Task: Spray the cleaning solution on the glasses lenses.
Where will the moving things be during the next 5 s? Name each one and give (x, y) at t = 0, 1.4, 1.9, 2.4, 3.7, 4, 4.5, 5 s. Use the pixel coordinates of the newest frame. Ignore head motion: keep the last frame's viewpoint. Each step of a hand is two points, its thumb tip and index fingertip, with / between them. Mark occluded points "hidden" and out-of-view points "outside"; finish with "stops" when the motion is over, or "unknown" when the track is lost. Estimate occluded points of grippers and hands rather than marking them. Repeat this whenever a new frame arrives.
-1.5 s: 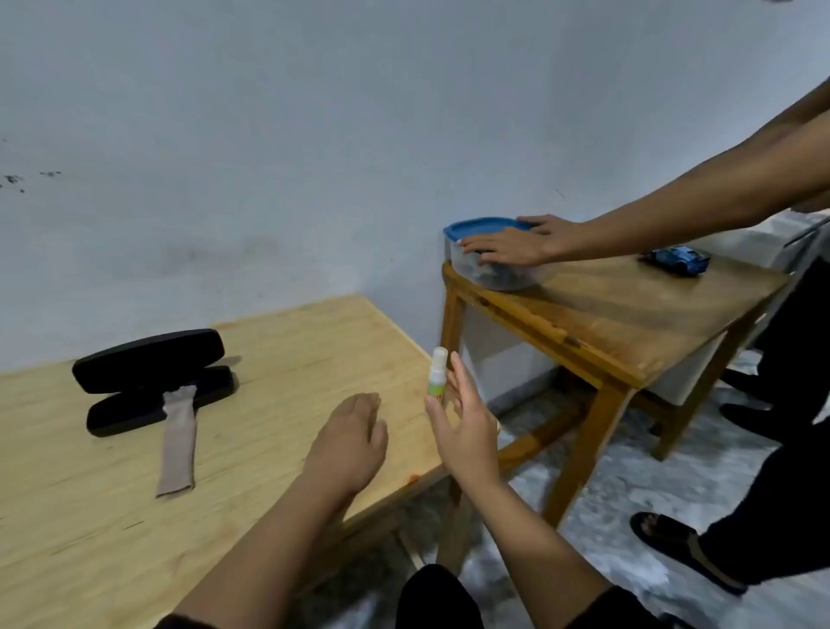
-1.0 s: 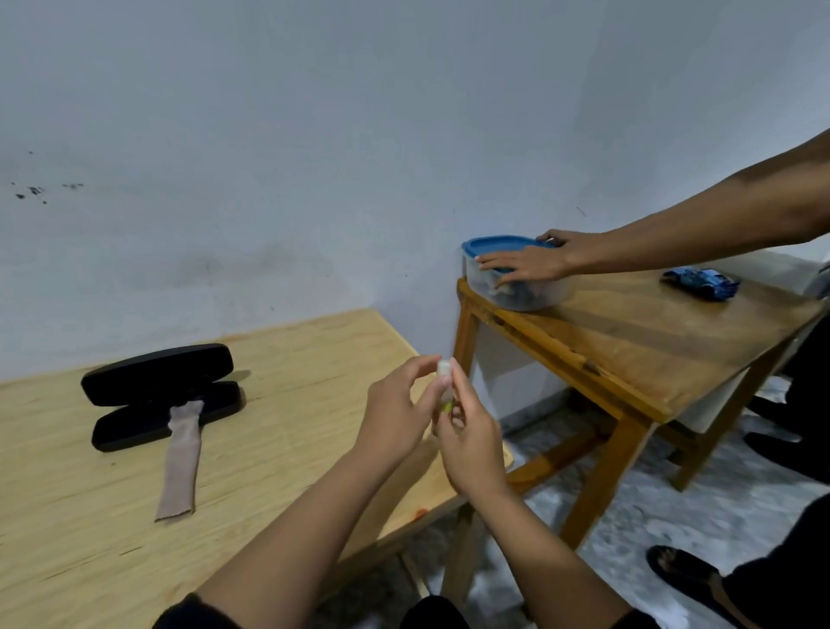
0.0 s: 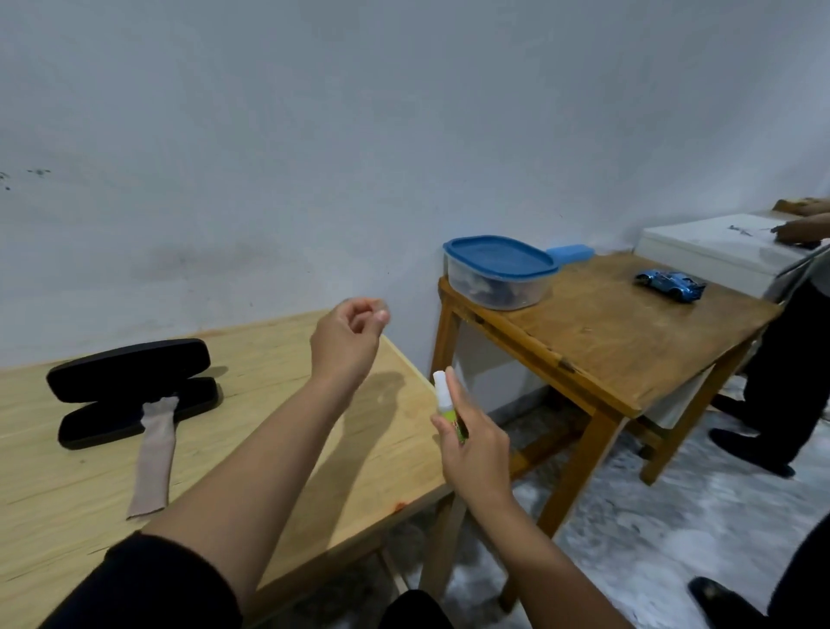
small spray bottle with green label: (446, 403) (423, 369) (260, 336) outside outside (42, 441) (60, 419) (53, 409)
left hand: (385, 311)/(386, 306) (341, 374)/(323, 355) (115, 346)/(86, 333) outside outside outside outside outside
right hand: (434, 415)/(452, 365) (407, 367)/(423, 319) (247, 328)/(256, 279) outside outside (20, 436)/outside (46, 419)/(44, 394) (35, 409)/(38, 383)

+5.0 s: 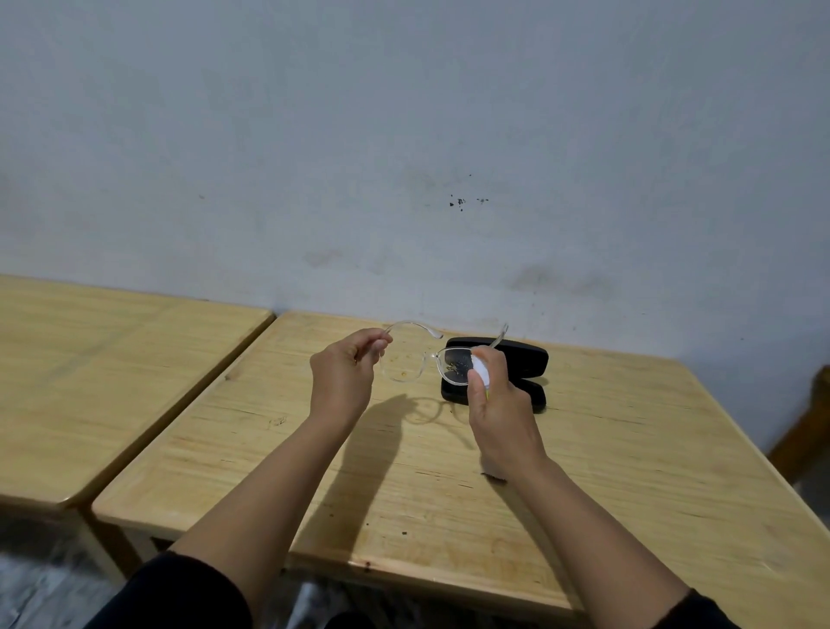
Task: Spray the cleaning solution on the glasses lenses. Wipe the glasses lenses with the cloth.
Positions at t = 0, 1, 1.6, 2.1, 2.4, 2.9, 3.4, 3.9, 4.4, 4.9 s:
small spray bottle with green label: (481, 375) (487, 391) (444, 399) (476, 402) (652, 393) outside outside outside stops
clear-framed glasses: (431, 358) (436, 329) (450, 326) (464, 332) (509, 344) (603, 376) (616, 385) (602, 375) (450, 353) (386, 360)
left hand: (378, 338)/(386, 336) (373, 321)/(386, 315) (386, 317)/(399, 313) (400, 319)/(412, 315) (445, 329)/(456, 326) (536, 349)/(544, 348) (543, 357)/(552, 356) (526, 348)/(537, 347) (389, 336)/(400, 333) (331, 351)/(340, 346)
right hand: (471, 370)/(470, 351) (493, 351)/(485, 345) (444, 360)/(438, 354) (476, 374)/(474, 352) (636, 396)/(641, 358) outside outside outside (541, 410)/(531, 393) (484, 389)/(466, 386)

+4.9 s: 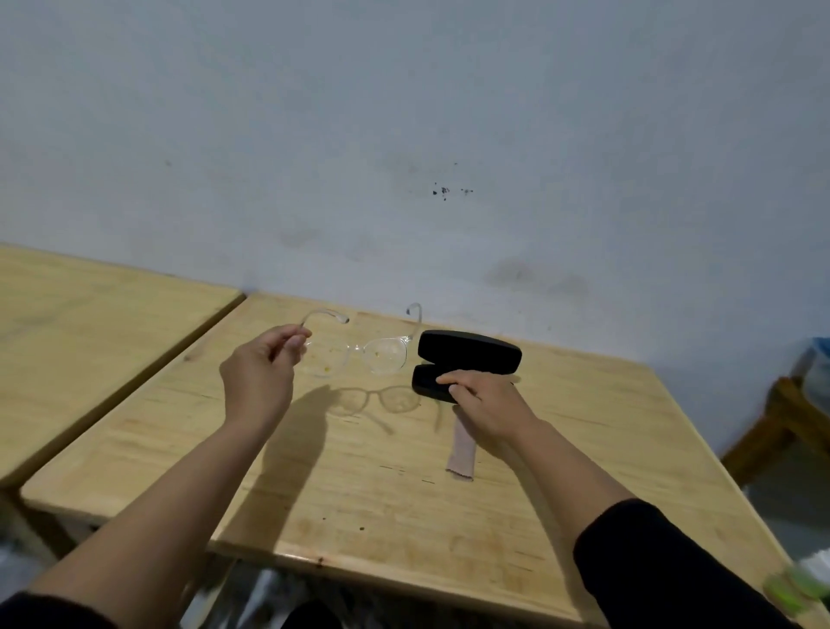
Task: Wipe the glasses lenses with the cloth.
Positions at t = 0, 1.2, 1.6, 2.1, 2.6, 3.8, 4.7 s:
clear-framed glasses: (354, 349) (373, 366) (391, 370) (422, 377) (423, 380) (443, 381) (443, 385)
pinkish-beige cleaning cloth: (463, 445) (454, 426) (456, 378) (451, 384) (456, 390) (485, 389) (472, 393)
left hand: (297, 337)/(307, 332) (321, 349)/(330, 344) (338, 357)/(346, 351) (370, 362)/(381, 359) (368, 363)/(380, 360) (390, 367)/(402, 365) (389, 367)/(403, 370)
right hand: (455, 384)/(437, 380) (454, 414)/(455, 413) (458, 377)/(456, 378) (458, 381)/(462, 379) (445, 385)/(458, 387) (460, 384)/(477, 377) (460, 387)/(468, 377)

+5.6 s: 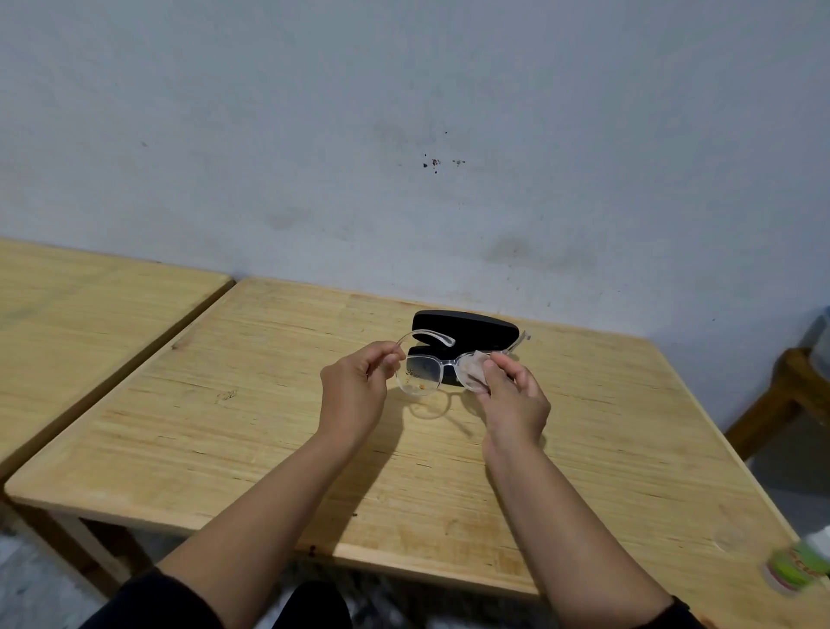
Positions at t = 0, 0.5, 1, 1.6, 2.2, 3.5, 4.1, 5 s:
pinkish-beige cleaning cloth: (472, 370) (452, 378) (484, 371) (462, 364) (493, 352) (472, 359) (469, 386) (435, 378)
left hand: (391, 353)/(406, 355) (377, 348)/(394, 348) (384, 370)/(404, 368) (372, 370)/(402, 361) (371, 380)/(406, 377) (374, 382)/(409, 371) (354, 368)/(387, 356) (380, 375)/(408, 364)
right hand: (483, 365)/(490, 356) (454, 375)/(450, 363) (501, 367)/(500, 354) (473, 355)/(460, 345) (503, 354)/(503, 336) (482, 357)/(477, 339) (474, 384)/(456, 385) (441, 378)/(438, 365)

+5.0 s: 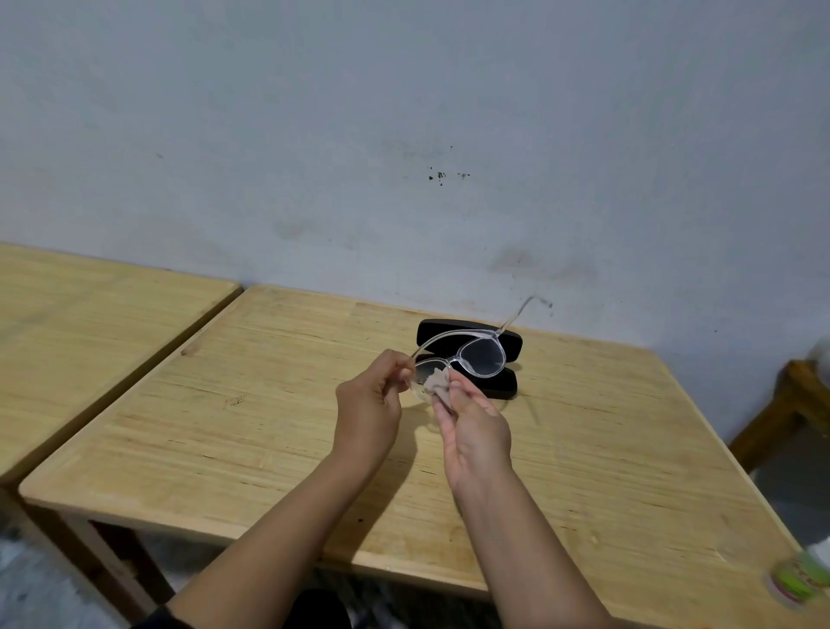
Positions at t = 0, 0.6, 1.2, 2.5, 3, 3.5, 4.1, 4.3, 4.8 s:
clear-framed glasses: (453, 361) (471, 364) (460, 364) (459, 354) (478, 359) (453, 365) (379, 342) (290, 340) (226, 387)
pinkish-beige cleaning cloth: (440, 385) (464, 382) (428, 399) (439, 375) (457, 365) (419, 385) (409, 391) (413, 420) (390, 433)
left hand: (386, 383)/(414, 372) (401, 394)/(431, 385) (386, 379)/(410, 374) (382, 371)/(406, 369) (406, 385)/(432, 383) (375, 375)/(403, 373) (301, 374)/(326, 366) (219, 383)/(241, 371) (164, 423)/(178, 418)
right hand: (446, 386)/(443, 373) (435, 383)/(434, 366) (430, 391)/(419, 382) (438, 380)/(424, 373) (447, 373)/(445, 358) (416, 388)/(404, 382) (436, 394)/(428, 383) (426, 406)/(418, 398) (406, 423)/(400, 409)

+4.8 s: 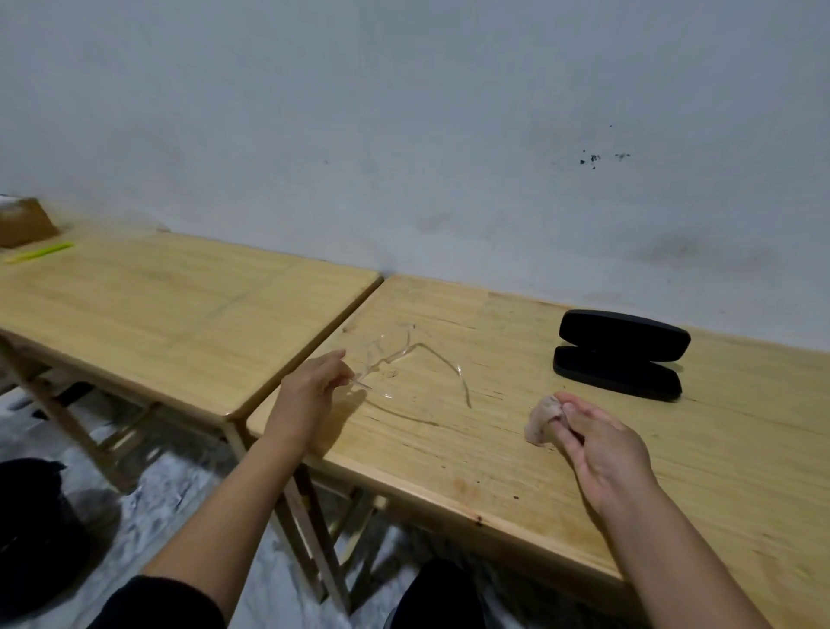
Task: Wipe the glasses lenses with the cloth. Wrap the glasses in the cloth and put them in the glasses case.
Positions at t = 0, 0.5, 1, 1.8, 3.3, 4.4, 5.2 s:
pinkish-beige cleaning cloth: (542, 419) (544, 413) (614, 404) (651, 393) (674, 372) (662, 392) (648, 483)
left hand: (342, 386)/(352, 383) (341, 379)/(361, 349) (601, 414)/(605, 374) (640, 384)/(650, 373) (662, 337)/(673, 333) (596, 315)/(605, 319) (596, 486)/(593, 476)
right hand: (560, 410)/(554, 397) (561, 399)/(553, 387) (632, 394)/(627, 381) (635, 407)/(650, 385) (706, 349)/(702, 338) (774, 345)/(762, 345) (718, 517)/(707, 504)

